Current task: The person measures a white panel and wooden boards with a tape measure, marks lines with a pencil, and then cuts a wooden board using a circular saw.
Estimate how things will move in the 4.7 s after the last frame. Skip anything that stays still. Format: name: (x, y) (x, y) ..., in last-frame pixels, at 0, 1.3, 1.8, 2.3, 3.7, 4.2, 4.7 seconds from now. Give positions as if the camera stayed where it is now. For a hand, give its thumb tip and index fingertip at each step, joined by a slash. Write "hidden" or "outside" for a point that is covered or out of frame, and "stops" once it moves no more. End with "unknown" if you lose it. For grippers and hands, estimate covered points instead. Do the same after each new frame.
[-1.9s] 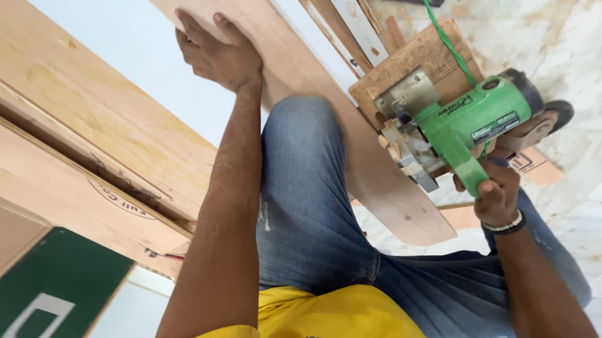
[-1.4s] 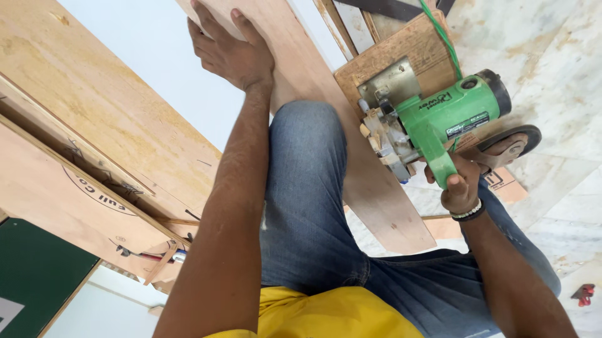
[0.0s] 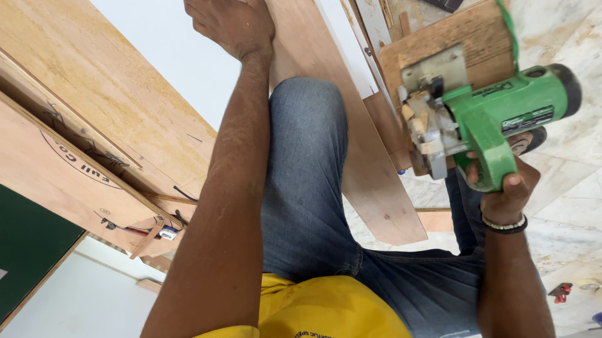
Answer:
green circular saw with wooden base: (475, 117) (490, 91) (527, 39) (511, 60) (531, 80) stops
right hand: (518, 176)/(478, 155) (493, 105)/(494, 99) (551, 78)/(544, 64) (500, 118)/(486, 110) (369, 110)/(372, 107) (359, 107)/(369, 104) (382, 104)/(380, 105)

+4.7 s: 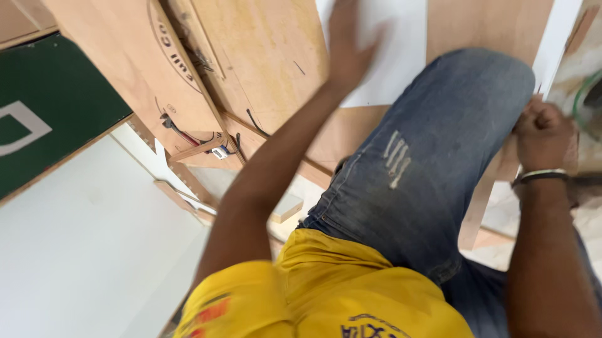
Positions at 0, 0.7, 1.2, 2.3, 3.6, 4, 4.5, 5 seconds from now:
white and blue tape measure: hidden (303, 135) outside outside outside outside stops
right hand: (524, 113)/(521, 112) (571, 145)/(569, 141) outside (594, 98)/outside (596, 100)/outside (596, 94)/outside (596, 94)/outside (594, 91)/outside

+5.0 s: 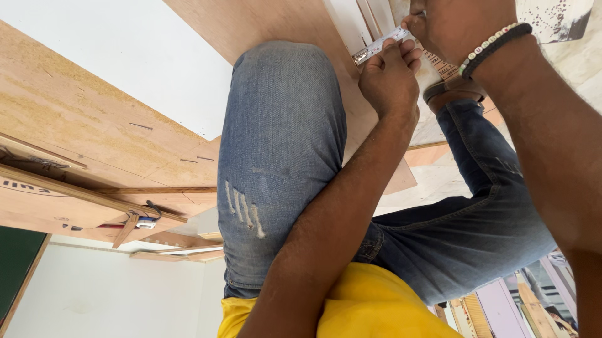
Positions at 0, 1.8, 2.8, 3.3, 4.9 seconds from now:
green circular saw with wooden base: (555, 21) (555, 21) outside outside (469, 74)
white and blue tape measure: (406, 31) outside outside stops
left hand: (391, 42)/(403, 43) outside outside outside outside
right hand: (404, 20)/(426, 15) outside outside outside/(561, 74) (464, 124)/(432, 108)

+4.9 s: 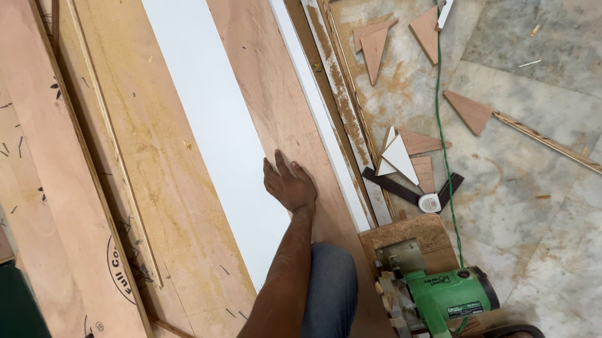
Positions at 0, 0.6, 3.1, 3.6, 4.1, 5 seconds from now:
green circular saw with wooden base: (433, 286) (429, 280) (351, 70) (323, 6) outside outside
right hand: outside/(431, 327) (448, 322)/(427, 317) (363, 90)/(352, 120) (336, 10)/(328, 50) outside outside

